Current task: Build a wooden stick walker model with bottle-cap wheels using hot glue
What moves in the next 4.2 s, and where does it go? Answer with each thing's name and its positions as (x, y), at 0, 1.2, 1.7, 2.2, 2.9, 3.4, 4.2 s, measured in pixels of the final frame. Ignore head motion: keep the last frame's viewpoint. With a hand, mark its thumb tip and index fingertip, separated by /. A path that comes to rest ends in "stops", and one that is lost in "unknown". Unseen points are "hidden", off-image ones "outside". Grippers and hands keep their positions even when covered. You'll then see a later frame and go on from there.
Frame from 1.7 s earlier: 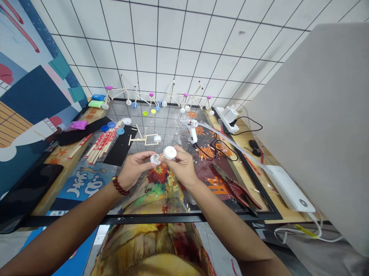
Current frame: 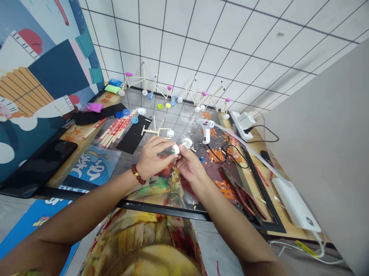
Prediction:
stick axle with two white bottle-cap wheels: (180, 147) (176, 145) (176, 152) (174, 154) (174, 153) (174, 153) (171, 157)
left hand: (176, 153)/(177, 146) (169, 149)/(169, 139) (171, 154)/(173, 143) (173, 159)/(174, 149) (172, 158)/(173, 150) (170, 159)/(172, 148) (168, 163)/(169, 152)
right hand: (179, 145)/(179, 149) (179, 151)/(183, 141) (176, 153)/(178, 154) (175, 154)/(174, 156) (175, 152)/(175, 154) (174, 153)/(174, 155) (172, 158)/(170, 159)

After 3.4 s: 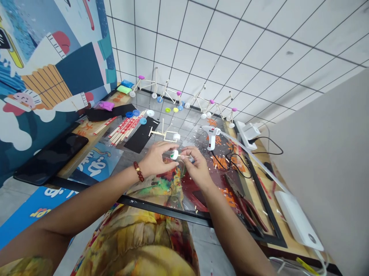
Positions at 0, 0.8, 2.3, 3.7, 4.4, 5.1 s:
left hand: (176, 161)/(179, 150) (174, 165)/(175, 155) (176, 160)/(177, 156) (168, 166)/(171, 151) (168, 163)/(171, 147) (169, 166)/(172, 148)
right hand: (181, 156)/(181, 158) (177, 161)/(176, 161) (185, 165)/(183, 161) (183, 169)/(182, 156) (181, 167)/(182, 152) (183, 170)/(183, 153)

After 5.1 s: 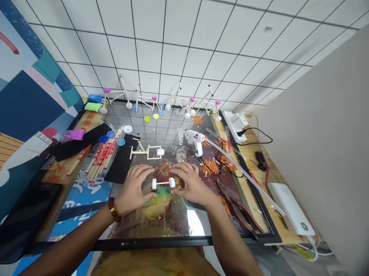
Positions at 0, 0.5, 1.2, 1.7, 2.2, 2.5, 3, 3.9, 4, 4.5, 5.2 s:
stick axle with two white bottle-cap wheels: (163, 183) (164, 184) (163, 182) (164, 182) (162, 181) (163, 183) (159, 184) (164, 182) (168, 179) (172, 181) (171, 182)
left hand: (156, 192)/(155, 171) (155, 190)/(159, 178) (156, 191)/(157, 176) (157, 188)/(158, 174) (145, 177)/(140, 170) (161, 195)/(155, 177) (156, 188)/(157, 184) (161, 188)/(162, 175) (165, 186)/(168, 179) (166, 182)/(170, 183) (165, 182)/(168, 184)
right hand: (171, 192)/(168, 173) (171, 188)/(168, 178) (170, 186)/(167, 176) (171, 187)/(168, 174) (176, 182)/(174, 168) (168, 189)/(165, 175) (165, 184)/(160, 183) (175, 189)/(175, 170) (177, 187)/(176, 173) (178, 187)/(175, 175) (178, 188)/(174, 180)

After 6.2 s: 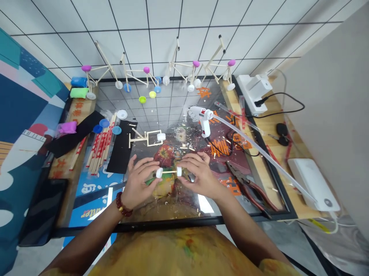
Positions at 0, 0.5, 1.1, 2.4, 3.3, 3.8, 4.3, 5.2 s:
stick axle with two white bottle-cap wheels: (169, 172) (169, 172) (168, 172) (112, 192) stops
wooden stick frame with one white cap wheel: (146, 138) (146, 138) (146, 138) (146, 138) (146, 138) (146, 138) (146, 138) (152, 130)
left hand: (159, 176)/(160, 170) (161, 176)/(159, 171) (162, 179)/(160, 163) (108, 196)/(105, 186) (183, 227)/(193, 212) (190, 191)/(206, 182) (186, 190)/(196, 182) (169, 175)/(177, 173)
right hand: (180, 175)/(177, 168) (180, 176)/(176, 168) (179, 177)/(175, 163) (127, 191)/(119, 184) unknown

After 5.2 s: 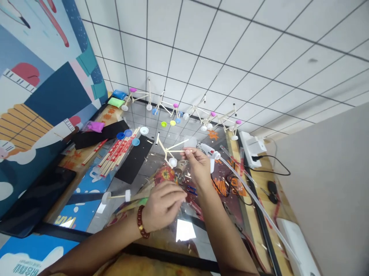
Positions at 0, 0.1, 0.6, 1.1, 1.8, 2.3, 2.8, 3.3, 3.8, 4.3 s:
wooden stick frame with one white cap wheel: (168, 151) (173, 152) (170, 163) (163, 157) (173, 163) (173, 160) (174, 161) (164, 162) (149, 160) (175, 184)
left hand: (181, 197)/(190, 198) (173, 185)/(178, 181) (175, 168)/(176, 161) (168, 160)/(167, 160) (175, 165)/(175, 167) (180, 176)/(176, 155) (178, 171)/(178, 152) (173, 166)/(170, 164) (169, 158)/(164, 155) (189, 184)/(184, 184)
right hand: (185, 150)/(183, 150) (193, 153)/(190, 153) (192, 168)/(188, 165) (195, 170)/(193, 165) (182, 171)/(183, 166) (183, 171)/(182, 170) (184, 170)/(182, 170) (185, 166)/(183, 165) (177, 214)/(178, 214) (213, 181)/(215, 176)

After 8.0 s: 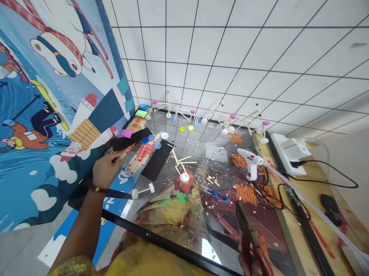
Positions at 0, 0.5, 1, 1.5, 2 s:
red-handled pliers: hidden (256, 232) (260, 235) (298, 243) (298, 243)
chopstick pair in red-printed wrapper: (123, 155) (127, 152) (131, 148) (249, 257) (224, 217)
left hand: (119, 159)/(120, 158) (124, 160)/(122, 162) (123, 171)/(124, 172) (213, 246)/(212, 251) (207, 221)/(201, 233)

